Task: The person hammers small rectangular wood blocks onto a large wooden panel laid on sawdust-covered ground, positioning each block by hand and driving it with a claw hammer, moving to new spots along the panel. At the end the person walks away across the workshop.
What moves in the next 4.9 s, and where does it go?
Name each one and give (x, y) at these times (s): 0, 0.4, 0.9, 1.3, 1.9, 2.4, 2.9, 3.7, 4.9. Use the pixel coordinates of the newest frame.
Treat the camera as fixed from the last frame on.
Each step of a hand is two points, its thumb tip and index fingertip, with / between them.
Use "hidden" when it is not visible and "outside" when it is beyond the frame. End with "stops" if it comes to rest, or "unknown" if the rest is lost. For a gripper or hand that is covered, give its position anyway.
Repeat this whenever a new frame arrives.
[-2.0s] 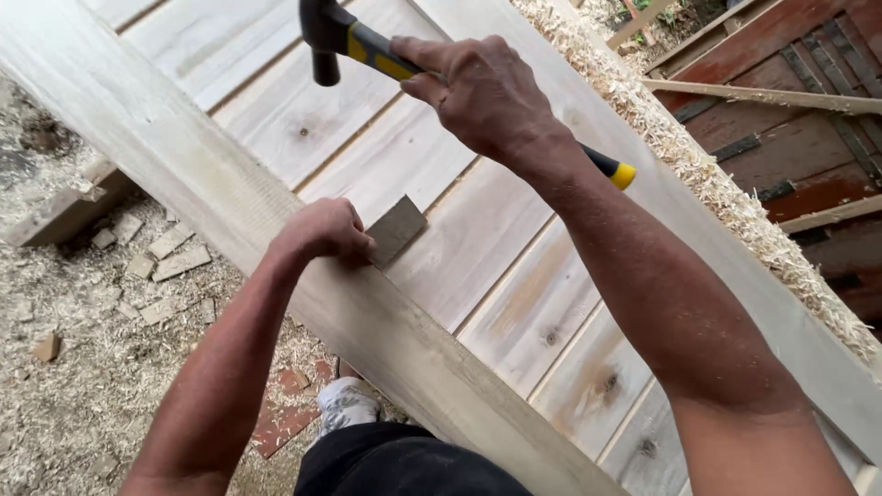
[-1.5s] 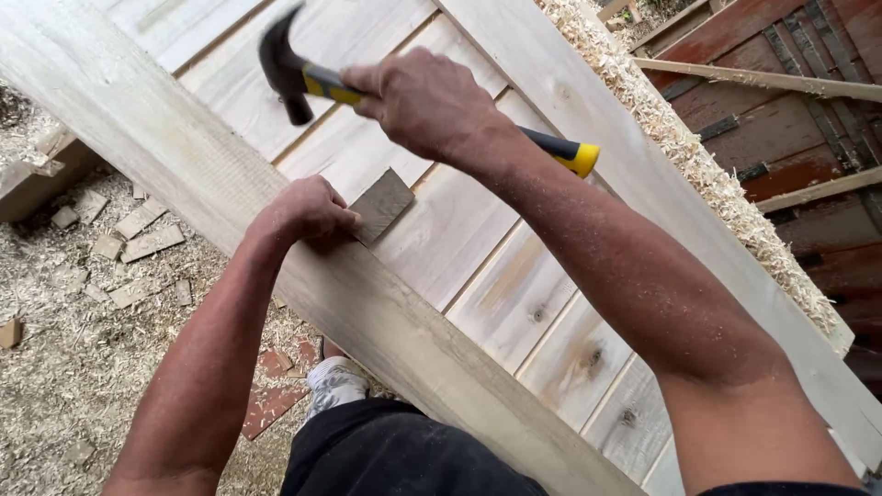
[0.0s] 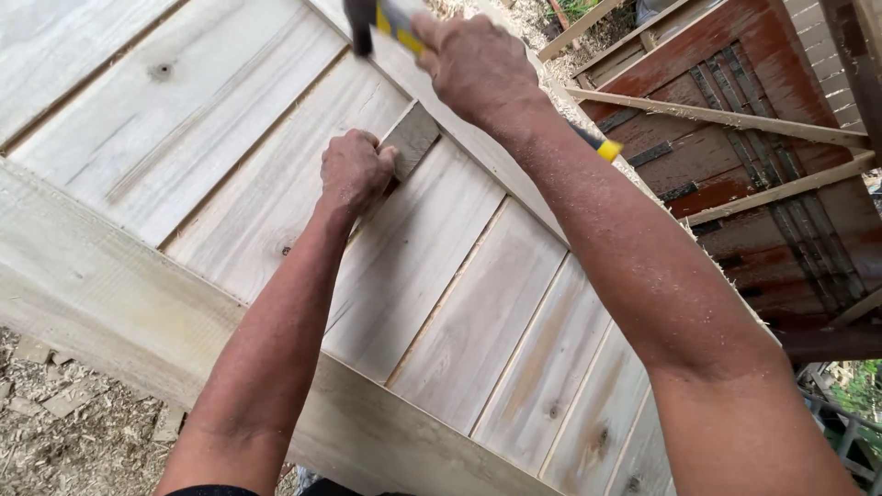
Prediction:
yellow and black claw hammer: (462, 72) (516, 78) (387, 192) (332, 212) (368, 226) (450, 78) outside hidden (203, 105)
small rectangular wood block: (407, 142) (382, 178) (305, 280) (310, 277) (299, 276) (228, 159) (321, 66) (318, 67) (171, 207)
left hand: (394, 154)/(382, 163) (362, 191)/(346, 202) (286, 308)/(262, 307) (286, 304)/(262, 300) (282, 305)/(256, 303) (216, 177)/(202, 183) (304, 75)/(289, 89) (304, 75)/(287, 92) (150, 234)/(127, 232)
right hand: (410, 32)/(409, 6) (445, 67)/(438, 27) (340, 203)/(326, 153) (261, 235)/(240, 199) (276, 239)/(252, 210) (356, 58)/outside outside outside (96, 95)/(81, 49)

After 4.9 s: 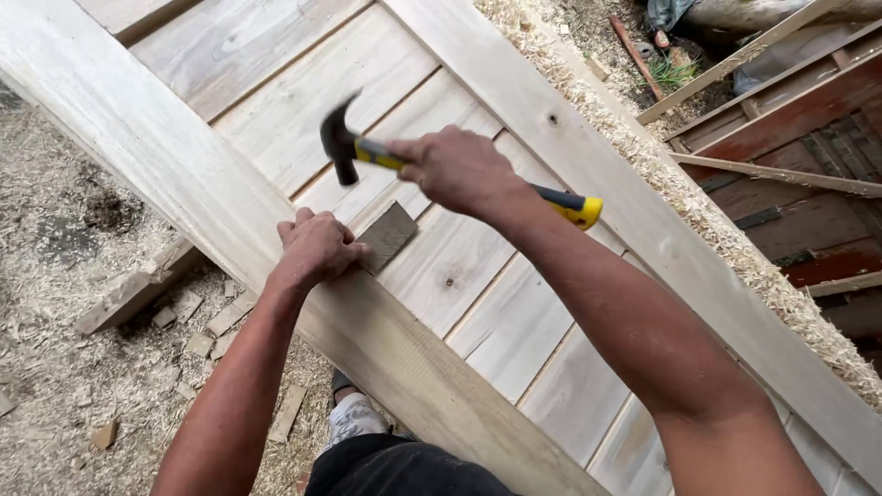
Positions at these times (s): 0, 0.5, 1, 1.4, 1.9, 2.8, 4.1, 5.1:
yellow and black claw hammer: (452, 172) (668, 250) (583, 464) (592, 422) (623, 329) (646, 305) (589, 256) outside
small rectangular wood block: (384, 237) (311, 151) (511, 241) (560, 218) (575, 217) (575, 215) (368, 68) (415, 69)
left hand: (372, 255)/(353, 253) (320, 141)/(315, 138) (524, 240)/(538, 183) (538, 248)/(586, 180) (551, 242)/(597, 183) (555, 243)/(587, 188) (364, 86)/(361, 86) (400, 74)/(392, 88)
right hand: (400, 165)/(391, 138) (666, 226)/(663, 204) (572, 454)/(570, 449) (593, 410)/(597, 395) (644, 309)/(677, 309) (647, 285)/(685, 284) (598, 235)/(641, 216) outside

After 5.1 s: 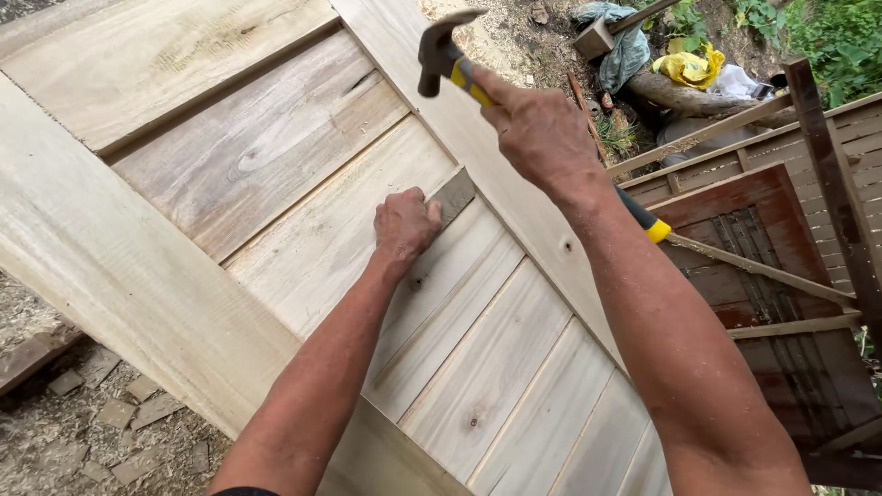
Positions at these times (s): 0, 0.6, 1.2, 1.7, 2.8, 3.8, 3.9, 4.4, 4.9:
yellow and black claw hammer: (531, 131) (523, 161) (413, 164) (389, 178) (602, 237) (435, 32) (456, 95) (438, 28) (342, 154)
small rectangular wood block: (446, 201) (448, 201) (331, 322) (333, 321) (295, 162) (369, 120) (371, 128) (226, 213) (236, 234)
left hand: (432, 206)/(417, 213) (435, 208)/(420, 211) (307, 336)/(281, 345) (307, 337)/(286, 340) (273, 164)/(267, 176) (350, 128)/(341, 144) (352, 127)/(342, 140) (198, 233)/(180, 233) (211, 249)/(191, 249)
right hand: (485, 112)/(472, 72) (489, 146)/(468, 114) (344, 199)/(318, 121) (303, 202)/(273, 145) (597, 181)/(606, 143) outside (389, 62)/(373, 32) outside (220, 152)/(187, 118)

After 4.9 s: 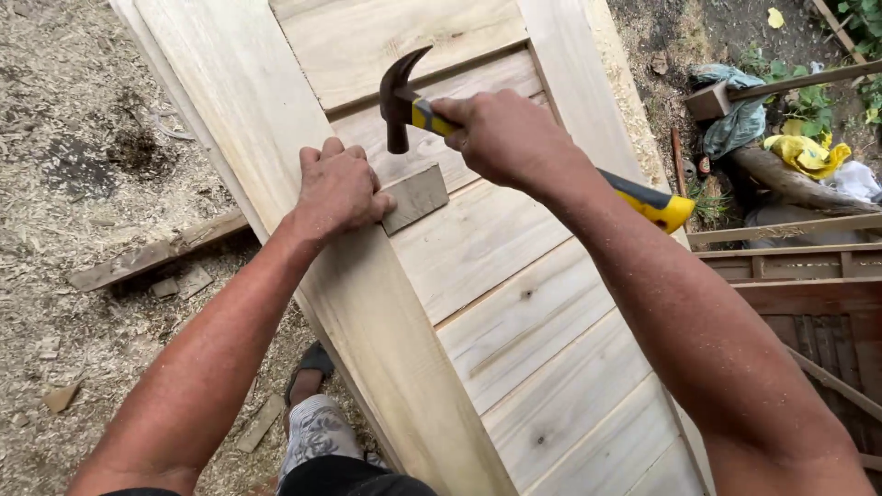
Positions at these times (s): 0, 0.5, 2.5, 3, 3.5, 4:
yellow and black claw hammer: (524, 156) (500, 124) outside outside outside outside
small rectangular wood block: (412, 198) (412, 190) hidden hidden outside outside
right hand: (452, 129)/(435, 94) (437, 116)/(421, 75) outside unknown

